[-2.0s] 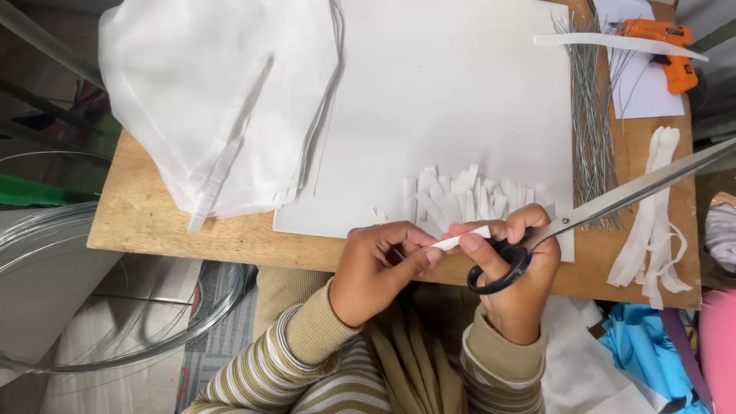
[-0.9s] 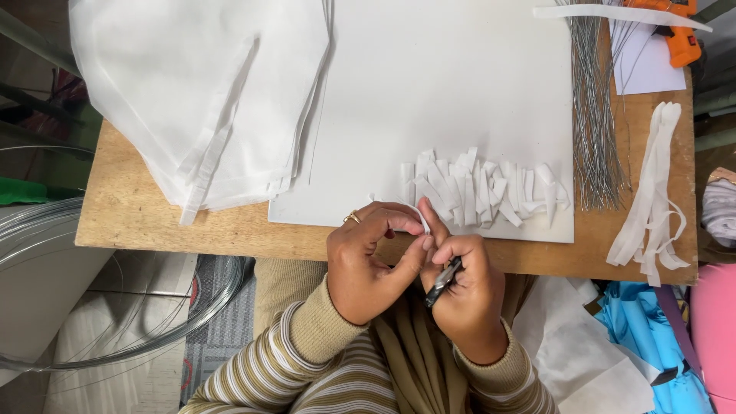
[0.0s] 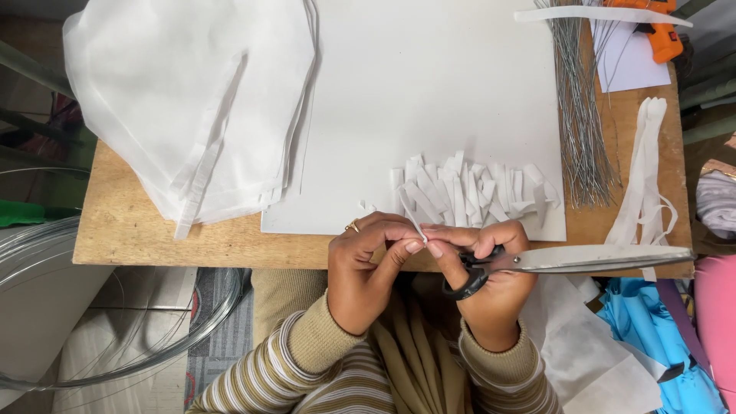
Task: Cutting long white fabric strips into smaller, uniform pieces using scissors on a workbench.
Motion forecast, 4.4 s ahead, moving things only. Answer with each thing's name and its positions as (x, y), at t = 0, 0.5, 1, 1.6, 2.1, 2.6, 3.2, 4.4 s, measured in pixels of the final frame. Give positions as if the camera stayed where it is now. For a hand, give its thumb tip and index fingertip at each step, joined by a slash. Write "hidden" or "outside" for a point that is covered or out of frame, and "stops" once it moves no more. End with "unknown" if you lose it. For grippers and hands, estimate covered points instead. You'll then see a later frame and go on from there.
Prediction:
large black-handled scissors: (529, 261) (519, 254) (543, 228) (542, 223) (628, 225) (597, 259) (526, 278) (523, 239)
bunch of long white fabric strips: (415, 224) (413, 223) (422, 226) (418, 229) (425, 222) (362, 263) (419, 298) (373, 276)
left hand: (422, 237)/(423, 242) (423, 236)/(422, 241) (418, 239)/(416, 243) (409, 236)/(405, 244) (310, 234)/(314, 244) (296, 252)/(310, 260) (435, 317)/(437, 302) (403, 202)/(405, 173)
right hand: (430, 240)/(477, 254) (426, 243)/(473, 252) (453, 234)/(500, 238) (447, 230)/(493, 232) (547, 209)/(591, 220) (547, 248)/(584, 250) (443, 303)/(483, 287) (465, 262)/(490, 254)

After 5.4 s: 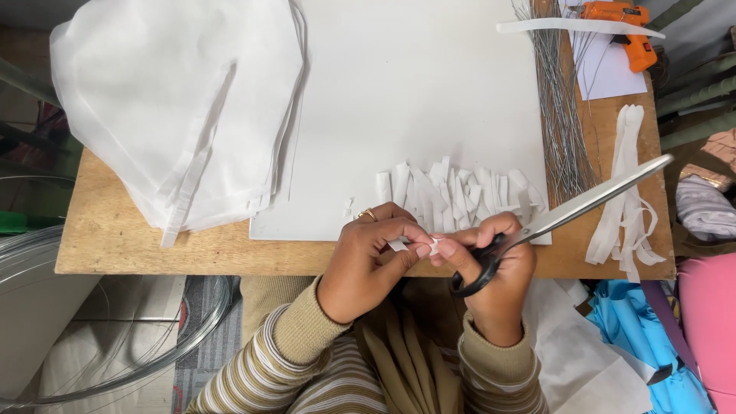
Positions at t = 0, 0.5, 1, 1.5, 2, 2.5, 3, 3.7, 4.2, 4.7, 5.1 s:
large black-handled scissors: (531, 231) (580, 214) (526, 244) (529, 231) (515, 225) (476, 263) (501, 276) (524, 234) (521, 226) (548, 237) (524, 241)
bunch of long white fabric strips: (414, 244) (424, 240) (431, 256) (427, 240) (424, 226) (364, 232) (350, 256) (370, 180) (389, 200) (425, 250) (422, 247)
left hand: (425, 245)/(427, 249) (393, 247)/(390, 249) (423, 249)/(431, 233) (429, 230)/(464, 216) (429, 230)/(463, 221) (306, 157)/(341, 189) (374, 161)/(357, 179) (375, 187)/(367, 173) (392, 204)/(393, 193) (432, 243)/(434, 238) (422, 232)/(431, 229)
right hand: (445, 236)/(482, 242) (513, 217)/(541, 228) (441, 258)/(487, 255) (437, 240)/(479, 249) (437, 233)/(476, 246) (413, 289)/(449, 286) (448, 298)/(479, 298) (444, 246)/(486, 248) (442, 236)/(481, 239) (455, 230)/(494, 247) (445, 238)/(484, 252)

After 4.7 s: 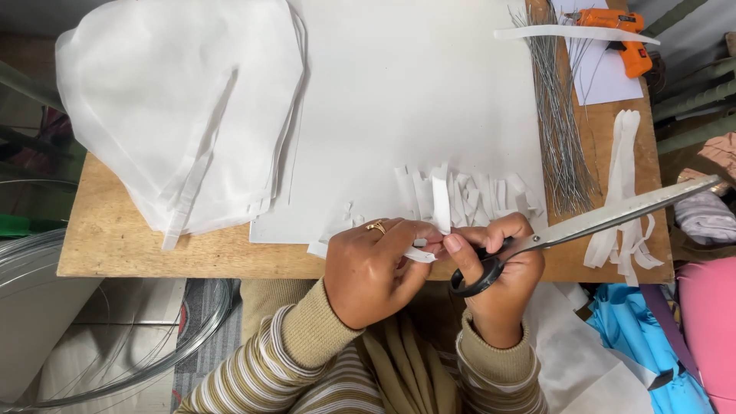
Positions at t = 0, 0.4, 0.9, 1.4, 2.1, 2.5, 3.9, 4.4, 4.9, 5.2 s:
large black-handled scissors: (543, 239) (519, 243) (521, 242) (535, 220) (565, 254) (538, 223) (544, 288) (564, 256) (559, 243) (536, 239)
bunch of long white fabric strips: (422, 252) (419, 249) (414, 215) (415, 231) (383, 192) (419, 227) (415, 235) (411, 264) (436, 253) (427, 242)
left hand: (428, 245)/(431, 240) (418, 234)/(427, 231) (405, 196)/(397, 204) (437, 217)/(424, 211) (388, 187)/(383, 179) (429, 210)/(439, 209) (347, 170)/(370, 157) (411, 231)/(419, 236) (410, 228)/(421, 226) (416, 225)/(446, 228)
right hand: (452, 233)/(490, 249) (441, 240)/(480, 254) (471, 263)/(495, 268) (444, 233)/(495, 236) (470, 253)/(528, 244) (447, 240)/(490, 234) (486, 328)/(512, 313) (494, 267)/(521, 270) (465, 252)/(514, 248) (445, 251)/(491, 255)

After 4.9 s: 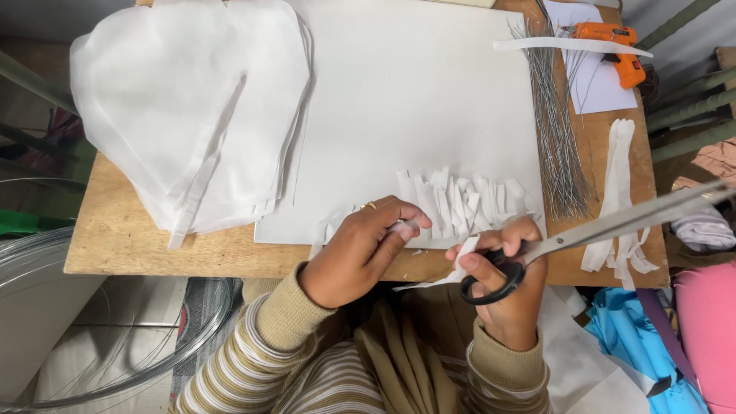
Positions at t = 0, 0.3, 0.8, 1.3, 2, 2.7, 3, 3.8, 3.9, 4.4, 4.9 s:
large black-handled scissors: (557, 244) (534, 239) (521, 232) (506, 226) (526, 257) (536, 212) (529, 215) (540, 225) (540, 225) (537, 241) (544, 225)
bunch of long white fabric strips: (437, 253) (428, 242) (424, 244) (417, 229) (275, 289) (416, 253) (422, 265) (404, 256) (399, 252) (387, 234) (391, 234)
left hand: (412, 227)/(423, 225) (418, 225)/(447, 228) (422, 228)/(462, 207) (414, 224)/(455, 212) (198, 275)/(232, 347) (448, 261)/(442, 255) (439, 250)/(440, 235) (426, 239)/(432, 232) (426, 239)/(430, 230) (418, 226)/(423, 215) (421, 221)/(426, 216)
right hand: (466, 253)/(513, 249) (446, 251)/(491, 255) (433, 239)/(476, 247) (432, 233)/(471, 240) (466, 273)/(497, 274) (461, 223)/(499, 230) (458, 233)/(494, 238) (445, 236)/(489, 240) (446, 235)/(488, 239) (449, 246)/(480, 251) (444, 234)/(495, 234)

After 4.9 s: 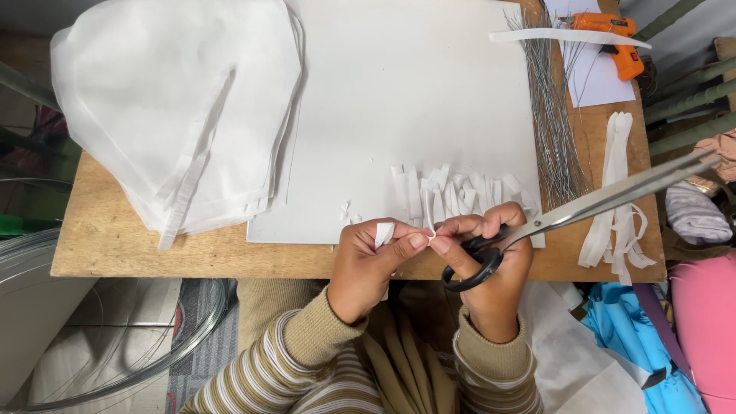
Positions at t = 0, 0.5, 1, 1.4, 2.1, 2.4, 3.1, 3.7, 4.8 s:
large black-handled scissors: (541, 224) (551, 219) (567, 235) (507, 227) (525, 242) (521, 240) (501, 255) (508, 305) (589, 282)
bunch of long white fabric strips: (385, 235) (401, 231) (386, 237) (403, 236) (361, 220) (406, 243) (382, 218) (349, 199) (408, 293)
left hand: (416, 221)/(421, 216) (408, 214)/(412, 213) (408, 234)/(406, 235) (416, 228)/(414, 229) (398, 220)/(399, 220) (424, 243)/(426, 243) (355, 180)/(353, 187) (314, 163)/(312, 173) (400, 221)/(432, 229)
right hand: (439, 234)/(491, 233) (463, 225)/(510, 226) (495, 240)/(530, 237) (416, 248)/(461, 245) (460, 257)/(476, 255) (436, 260)/(475, 256) (438, 295)/(467, 289) (465, 328)/(482, 323) (487, 307)/(531, 287)

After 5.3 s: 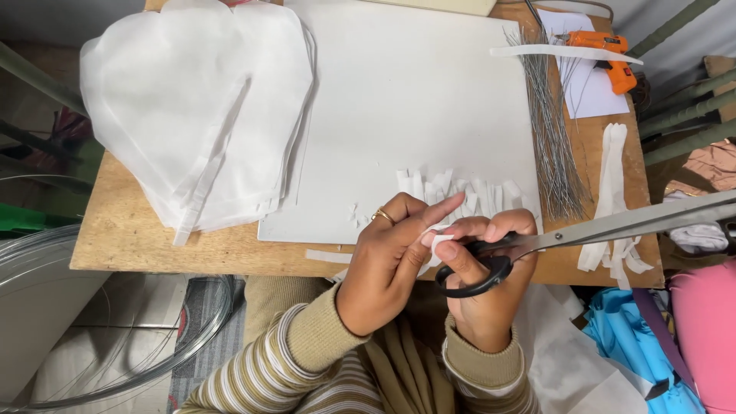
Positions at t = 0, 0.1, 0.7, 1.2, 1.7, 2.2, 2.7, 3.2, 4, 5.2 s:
large black-handled scissors: (552, 239) (552, 233) (546, 215) (538, 239) (550, 220) (552, 232) (557, 233) (542, 217) (546, 257) (446, 255)
bunch of long white fabric strips: (437, 244) (437, 243) (434, 240) (410, 278) (430, 248) (429, 250) (432, 248) (432, 252) (436, 252) (406, 210)
left hand: (429, 232)/(452, 196) (430, 233)/(450, 194) (443, 238)/(442, 226) (422, 222)/(427, 207) (434, 244)/(432, 232) (427, 239)/(429, 237) (428, 241)/(432, 235) (433, 252)/(421, 235) (425, 251)/(434, 250) (397, 213)/(410, 220)
right hand: (443, 243)/(491, 236) (444, 241)/(493, 233) (452, 231)/(497, 225) (428, 290)/(477, 262) (449, 241)/(496, 233) (446, 244)/(495, 233) (445, 238)/(499, 235) (445, 247)/(489, 232) (446, 253)/(502, 246) (411, 315)/(413, 279)

